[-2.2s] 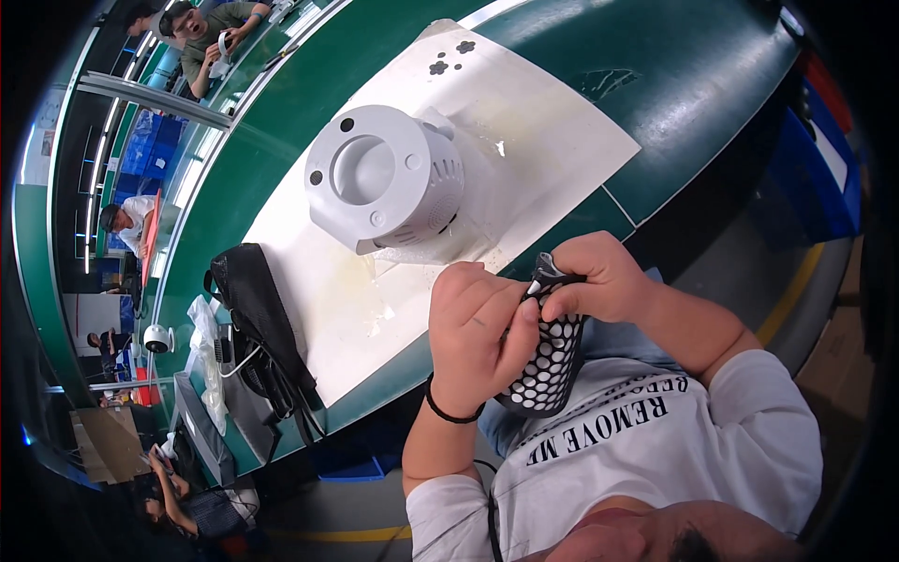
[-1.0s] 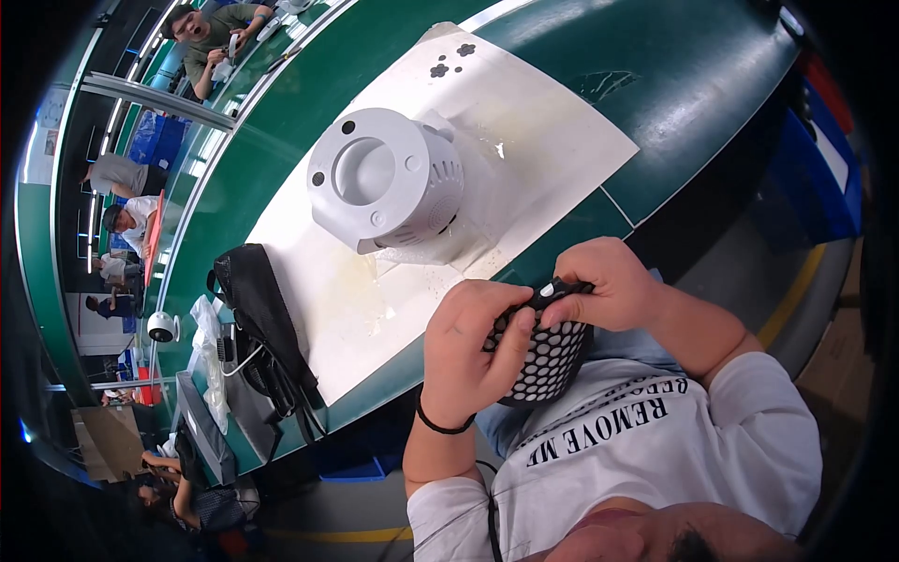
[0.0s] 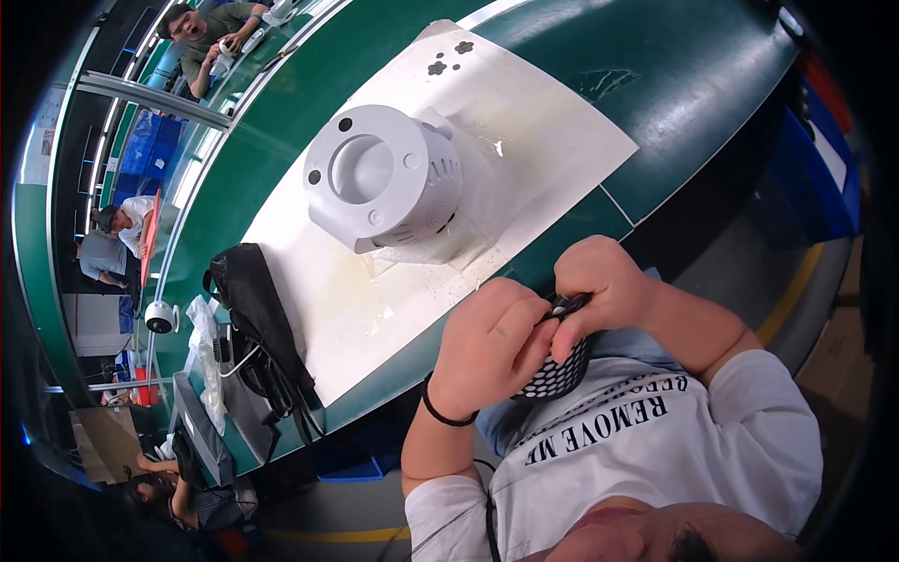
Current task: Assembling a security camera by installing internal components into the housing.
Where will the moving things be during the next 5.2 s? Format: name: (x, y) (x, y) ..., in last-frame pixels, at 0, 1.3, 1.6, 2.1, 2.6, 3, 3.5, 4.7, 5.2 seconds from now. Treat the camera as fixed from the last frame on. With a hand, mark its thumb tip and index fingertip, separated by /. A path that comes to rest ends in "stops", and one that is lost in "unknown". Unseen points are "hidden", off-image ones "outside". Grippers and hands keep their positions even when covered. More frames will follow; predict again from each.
black pad sheet with white dots: (559, 358) (530, 324) (542, 341) (564, 320) (539, 333) (519, 314) (546, 334) (407, 454) (331, 524)
left hand: (554, 328)/(549, 309) (509, 295)/(504, 282) (532, 324)/(518, 297) (534, 346)/(530, 335) (541, 346)/(529, 320) (550, 343)/(548, 324) (531, 352)/(527, 331) (314, 483)/(316, 466) (368, 544)/(374, 537)
right hand: (554, 360)/(587, 296) (527, 295)/(518, 263) (545, 315)/(543, 293) (571, 349)/(549, 303) (577, 316)/(564, 313) (578, 311)/(564, 316) (573, 326)/(554, 322) (430, 387)/(406, 384) (441, 352)/(431, 353)

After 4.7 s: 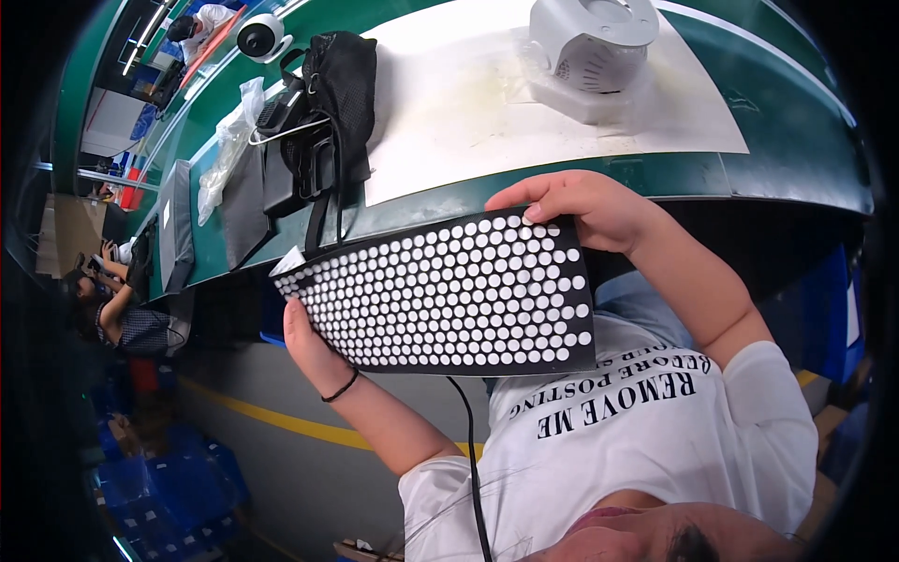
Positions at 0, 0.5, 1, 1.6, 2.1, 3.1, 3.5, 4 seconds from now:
black pad sheet with white dots: (442, 295) (267, 376) (304, 336) (295, 306) (295, 306) hidden hidden hidden
black pad sheet with white printed backing: (247, 204) (247, 204) (247, 204) (247, 204) (247, 204) (246, 240) (217, 381) (615, 184)
left hand: (286, 307)/(297, 289) (291, 419)/(300, 414) (285, 358)/(296, 353) (277, 372)/(273, 383) (247, 337)/(237, 348) (220, 291)/(226, 287) (194, 454)/(177, 419) (512, 221)/(505, 185)
right hand: (530, 217)/(492, 210) (561, 186)/(540, 189) (602, 171)/(587, 171) (610, 181)/(596, 177) (609, 183)/(595, 180) (613, 205)/(597, 195) (613, 203)/(590, 193) (745, 190)/(599, 143)

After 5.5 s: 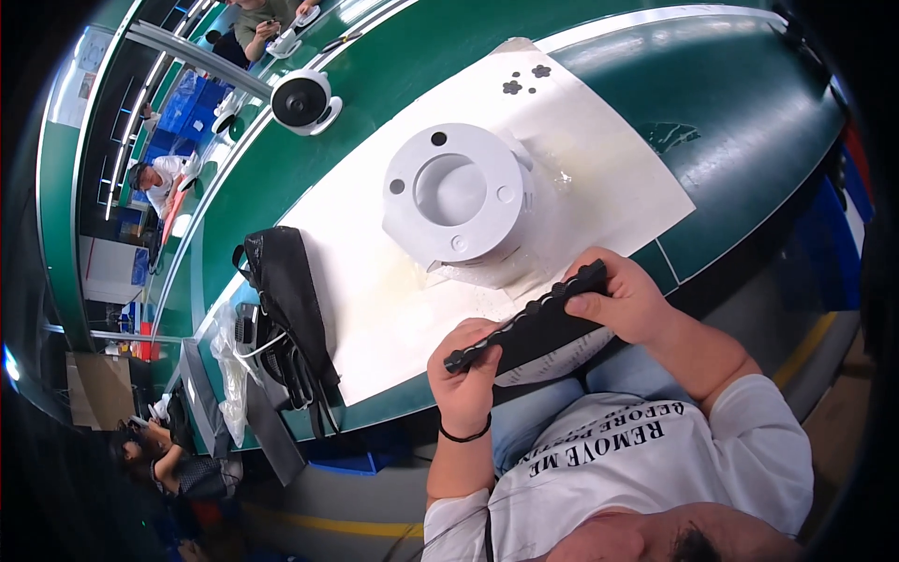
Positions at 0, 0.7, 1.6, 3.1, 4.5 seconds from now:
black pad sheet with white printed backing: (534, 326) (524, 339) (561, 309) (521, 345) (512, 352)
left hand: (498, 351)/(486, 326) (473, 356)/(433, 316) (548, 306)/(552, 284) (445, 277)/(468, 223) (493, 226)/(497, 207)
right hand: (567, 310)/(566, 286) (557, 319)/(560, 299) (553, 321)/(551, 297) (550, 326)/(545, 294) (549, 330)/(548, 292)

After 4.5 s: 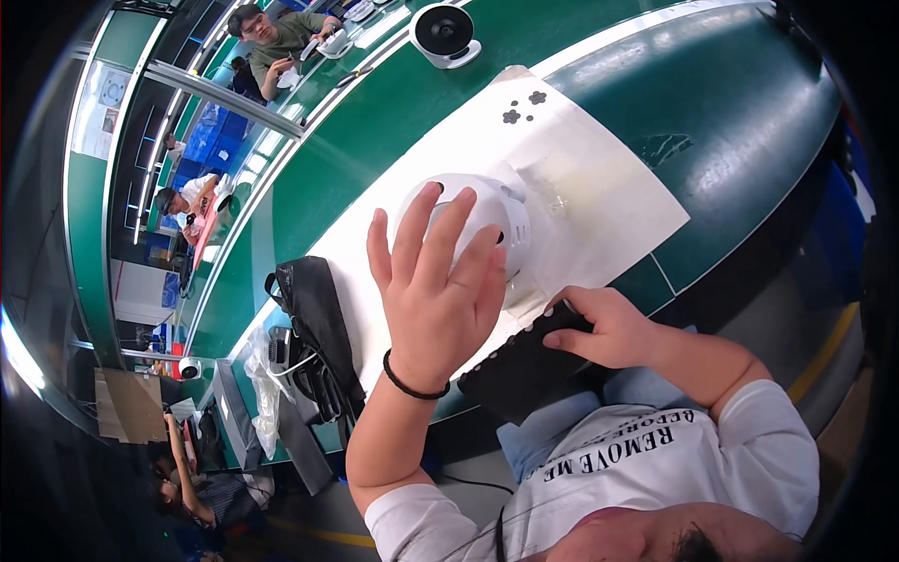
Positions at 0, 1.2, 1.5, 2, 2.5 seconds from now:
white security camera: (485, 218) (385, 131) (348, 135) (378, 111) (378, 111)
black pad sheet with white printed backing: (525, 368) (531, 382) (521, 382) (528, 386) (545, 374)
small round black rubber pad: (500, 236) (429, 123) hidden hidden hidden
left hand: (485, 256)/(486, 240) (372, 151)/(371, 149) (382, 157)/(381, 155) (409, 183)/(402, 172) (418, 242)/(414, 223)
right hand: (547, 346)/(546, 311) (556, 364)/(552, 338) (551, 379)/(539, 355) (555, 375)/(544, 351) (567, 338)/(557, 312)

